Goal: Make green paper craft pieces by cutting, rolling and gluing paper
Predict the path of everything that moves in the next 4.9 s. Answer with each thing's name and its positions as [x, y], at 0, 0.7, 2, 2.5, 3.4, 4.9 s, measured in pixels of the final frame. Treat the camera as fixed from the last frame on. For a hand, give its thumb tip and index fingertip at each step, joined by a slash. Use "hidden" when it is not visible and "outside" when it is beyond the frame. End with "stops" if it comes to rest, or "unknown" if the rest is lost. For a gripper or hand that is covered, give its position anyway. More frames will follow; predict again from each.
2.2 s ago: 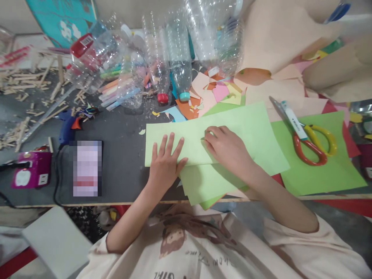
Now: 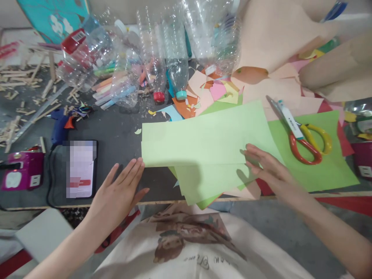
light green paper sheet / strip: [193, 143] [203, 146] [218, 133] [206, 137] [207, 103] [154, 81]
scissors with red and yellow handles: [297, 135] [297, 135] [297, 135] [297, 135] [297, 135] [318, 149]
left hand: [145, 188]/[148, 162] [162, 158]/[164, 146] [187, 137]/[192, 131] [173, 142]/[160, 117] [173, 137]/[180, 135] [150, 119]/[151, 115]
right hand: [254, 164]/[245, 151] [229, 160]/[230, 157] [223, 144]/[210, 146] [229, 140]/[225, 141] [230, 111]/[232, 110] [290, 164]/[293, 171]

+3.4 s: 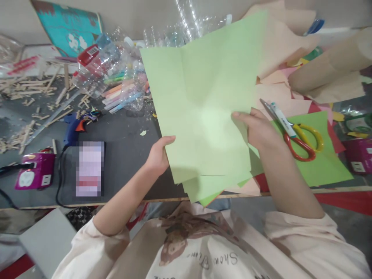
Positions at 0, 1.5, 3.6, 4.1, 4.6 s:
light green paper sheet / strip: [206, 107] [158, 88] [154, 84] stops
scissors with red and yellow handles: [291, 133] [309, 146] hidden hidden [219, 173]
left hand: [176, 138]/[182, 137] [154, 122]/[155, 118] [158, 129]/[154, 113] [159, 129]/[154, 113] [161, 131]/[155, 114]
right hand: [227, 113]/[229, 112] [284, 160]/[288, 167] unknown

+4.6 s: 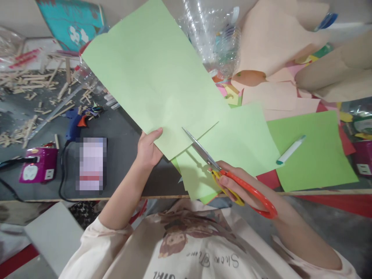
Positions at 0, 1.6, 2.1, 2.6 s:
light green paper sheet / strip: [156, 79] [167, 106] stops
scissors with red and yellow handles: [221, 172] [226, 177] [230, 178] [221, 172]
left hand: [163, 127]/[157, 110] [168, 131]/[170, 117] [170, 130]/[173, 120] [173, 134]/[176, 122]
right hand: [215, 178]/[212, 180] [221, 182]/[213, 182] [233, 182]/[217, 181] [221, 177]/[210, 179]

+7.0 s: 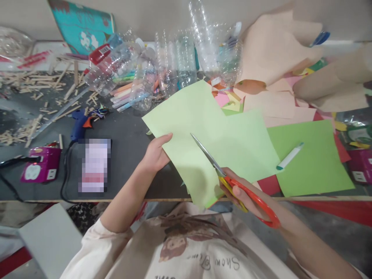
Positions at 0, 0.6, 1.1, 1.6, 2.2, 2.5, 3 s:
light green paper sheet / strip: [189, 138] [189, 139] [189, 141] [190, 141] [191, 143] [191, 148] [192, 156]
scissors with red and yellow handles: [228, 180] [225, 180] [226, 179] [222, 175] stops
left hand: [173, 135]/[181, 129] [169, 132]/[177, 129] [168, 133]/[176, 123] [171, 134]/[179, 125] [170, 134]/[179, 126] [165, 130]/[174, 124] [169, 133]/[178, 127]
right hand: [229, 185]/[218, 186] [223, 188]/[214, 181] [227, 188]/[213, 184] [225, 184]/[216, 186] [215, 184]/[212, 178] [215, 188]/[211, 180] [220, 183]/[211, 182]

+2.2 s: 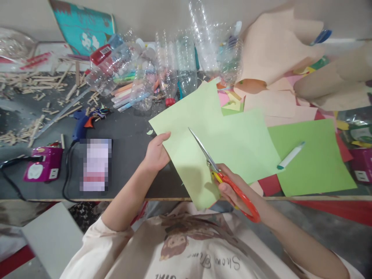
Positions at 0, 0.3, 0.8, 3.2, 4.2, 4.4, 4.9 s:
light green paper sheet / strip: [192, 143] [191, 147] [192, 155] [196, 173] [184, 167] [185, 167] [187, 165]
scissors with red and yellow handles: [220, 174] [219, 175] [220, 174] [218, 167] [264, 148] [270, 133] [268, 126]
left hand: [171, 133]/[180, 126] [165, 130]/[175, 124] [169, 133]/[178, 127] [187, 138]/[183, 136] [164, 130]/[163, 119] [187, 137]/[182, 128] [190, 128]/[191, 126]
right hand: [215, 183]/[212, 178] [216, 187]/[211, 180] [221, 182]/[212, 181] [218, 171]/[214, 176] [261, 158]/[260, 145] [264, 139]/[262, 128] [279, 158]/[286, 156]

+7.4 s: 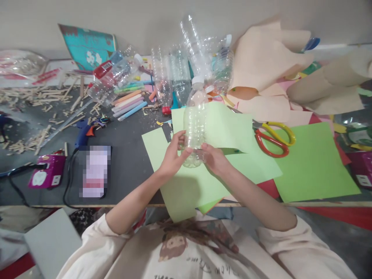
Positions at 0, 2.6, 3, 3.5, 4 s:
light green paper sheet / strip: [215, 129] [219, 131] [202, 138] [200, 140] [198, 141]
clear plastic bottle with white cap: [195, 124] [182, 126] stops
left hand: [190, 146]/[187, 133] [181, 133]/[182, 128] [180, 133]/[181, 126] [176, 135]/[179, 125] [177, 132]/[180, 128]

